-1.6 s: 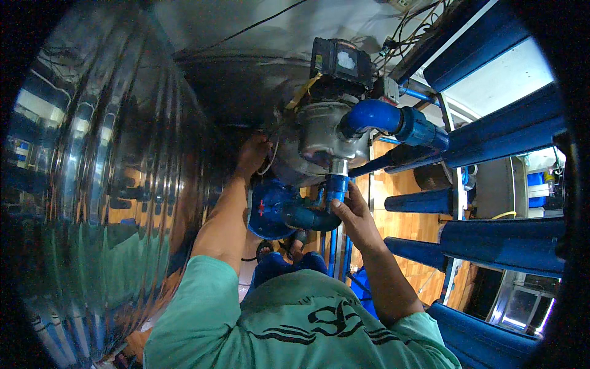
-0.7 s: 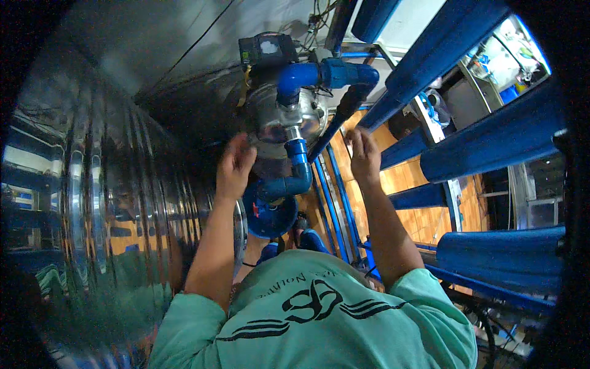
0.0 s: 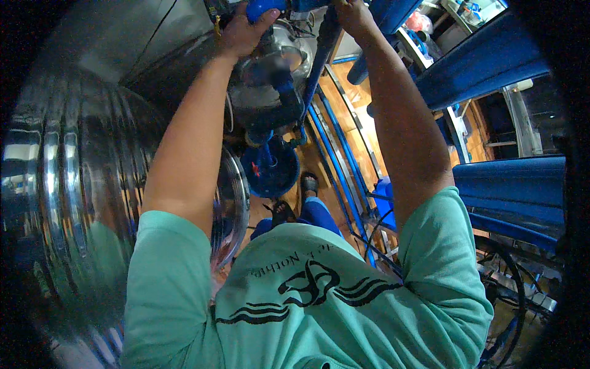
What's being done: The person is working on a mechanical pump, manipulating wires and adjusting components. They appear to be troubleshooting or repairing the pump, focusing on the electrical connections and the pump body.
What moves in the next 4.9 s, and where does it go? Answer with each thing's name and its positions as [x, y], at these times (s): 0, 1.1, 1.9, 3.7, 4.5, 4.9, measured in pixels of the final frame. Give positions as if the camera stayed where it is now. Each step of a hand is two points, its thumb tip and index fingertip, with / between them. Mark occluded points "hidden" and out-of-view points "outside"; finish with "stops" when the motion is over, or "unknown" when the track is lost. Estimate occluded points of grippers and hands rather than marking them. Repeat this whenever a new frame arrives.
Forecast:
blue plastic union nut: hidden [270, 162] [270, 162] [271, 162] [258, 119] [255, 110]
left hand: [272, 16]/[251, 5] [261, 151]/[252, 135] [251, 173]/[240, 162] [276, 166]/[263, 155] [274, 132]/[247, 113] [268, 128]/[245, 106]
right hand: outside [272, 147]/[268, 129] [269, 145]/[263, 127] [243, 148]/[255, 107] [256, 105]/[257, 82] [266, 118]/[260, 91]

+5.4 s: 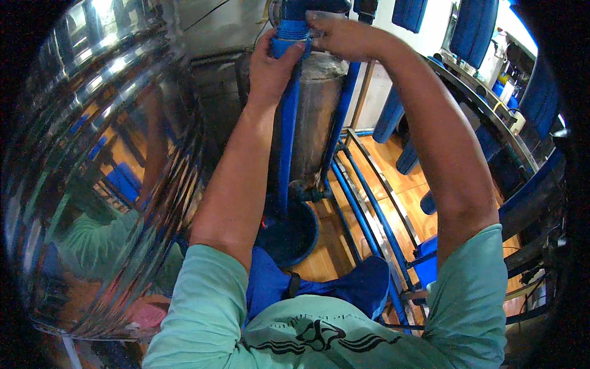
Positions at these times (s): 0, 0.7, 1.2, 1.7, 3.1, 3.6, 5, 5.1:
blue plastic union nut: [290, 47] [299, 45] [300, 41] [295, 41] [303, 31] hidden hidden hidden
left hand: [305, 45]/[282, 30] [311, 47]/[291, 31] [324, 46]/[295, 23] [302, 38]/[263, 23] [324, 42]/[301, 21] [256, 1]/[300, 15] outside/[282, 16] outside/[289, 14]
right hand: [306, 44]/[305, 25] [293, 15]/outside [288, 17]/outside [281, 15]/outside [286, 19]/[299, 3] [270, 13]/[308, 15] [277, 3]/[293, 18] [270, 4]/[297, 18]

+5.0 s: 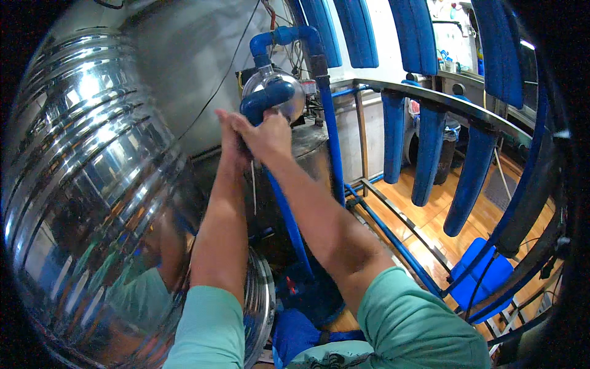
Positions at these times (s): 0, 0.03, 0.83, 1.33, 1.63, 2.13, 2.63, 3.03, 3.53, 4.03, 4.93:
blue plastic union nut: hidden hidden [267, 133] [260, 139] [255, 143] [258, 139] [260, 136] [258, 136] [261, 138] [261, 138] hidden
thin dark rubber tie strip: hidden hidden hidden hidden hidden hidden hidden hidden [247, 66] [271, 81] [286, 85]
left hand: [226, 108]/[256, 111] [223, 108]/[261, 109] [231, 101]/[264, 103] [227, 100]/[264, 103] [231, 101]/[262, 105] [230, 106]/[251, 105] [229, 99]/[254, 104] [242, 87]/[240, 88] [241, 66]/[241, 70] [261, 84]/[261, 86] [233, 91]/[232, 99]
right hand: [239, 114]/[262, 114] [235, 115]/[265, 113] [244, 112]/[258, 112] [236, 117]/[261, 116] [236, 119]/[262, 109] [240, 116]/[258, 115] [241, 111]/[251, 110] [255, 129]/[263, 129] [297, 125]/[299, 131] [281, 59]/[282, 64] [319, 141]/[316, 138]

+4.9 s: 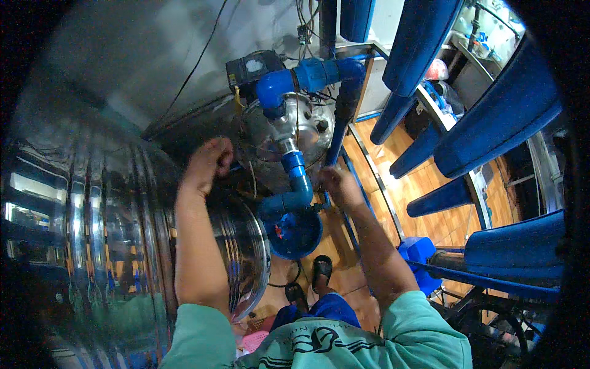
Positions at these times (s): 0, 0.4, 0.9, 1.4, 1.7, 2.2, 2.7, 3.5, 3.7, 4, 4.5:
thin dark rubber tie strip: [297, 106] [299, 79] [294, 90] [296, 88] [299, 94] [303, 98] [299, 100] [297, 101] [297, 104] [297, 107] [291, 109]
left hand: [233, 137]/[234, 148] [306, 24]/[288, 33] [285, 71]/[292, 62] [286, 84]/[294, 82] [289, 96]/[294, 97] [259, 85]/[254, 84] [292, 150]/[291, 144] [292, 119]/[278, 122] [277, 87]/[265, 87] [269, 106]/[256, 104] [295, 150]/[284, 139]
right hand: [321, 178]/[319, 171] [291, 45]/[298, 39] [296, 73]/[295, 66] [301, 48]/[308, 44] [307, 100]/[307, 98] [326, 133]/[324, 128] [299, 134]/[302, 130] [300, 121]/[301, 118] [324, 120]/[325, 120] [317, 119]/[317, 117] [301, 114]/[297, 111]

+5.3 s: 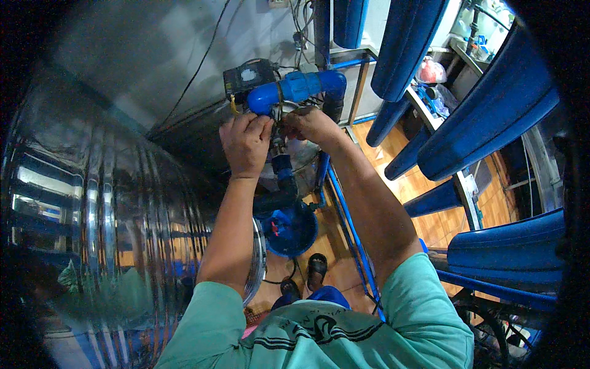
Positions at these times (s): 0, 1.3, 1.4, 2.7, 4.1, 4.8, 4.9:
thin dark rubber tie strip: [279, 109] [283, 126] [279, 124] [285, 115] [281, 115] [286, 104] [286, 103]
left hand: [271, 127]/[264, 117] [288, 89]/[284, 79] [285, 89]/[284, 80] [275, 135]/[275, 135] [277, 93]/[277, 82] [282, 111]/[283, 106] [283, 108]/[284, 104]
right hand: [283, 119]/[284, 127] [297, 97]/[298, 99] [304, 69]/[302, 72] [287, 139]/[287, 133] [322, 54]/[318, 63] [303, 115]/[306, 108] [290, 111]/[291, 107]

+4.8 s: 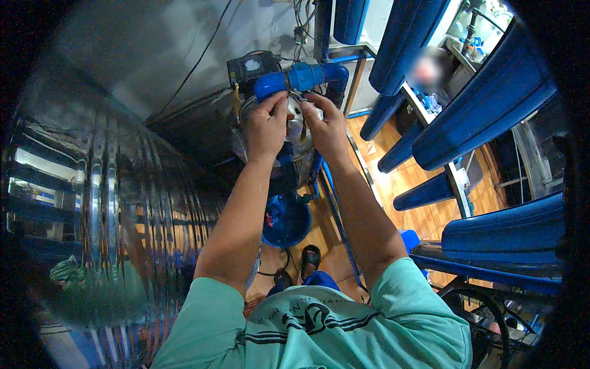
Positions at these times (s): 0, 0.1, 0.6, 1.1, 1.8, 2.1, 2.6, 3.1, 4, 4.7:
left hand: [286, 100]/[286, 96] [286, 97]/[287, 94] [284, 106]/[281, 98] [285, 105]/[284, 96] [283, 122]/[284, 110] [285, 102]/[283, 95] [283, 106]/[282, 96] [283, 105]/[285, 96] [287, 99]/[283, 96] [280, 96]/[282, 103]
right hand: [305, 105]/[308, 99] [294, 100]/[294, 97] [290, 101]/[288, 101] [292, 93]/[289, 96] [291, 128]/[291, 121] [295, 97]/[289, 99] [294, 107]/[293, 94] [294, 110]/[290, 99] [293, 106]/[284, 98] [293, 97]/[292, 100]

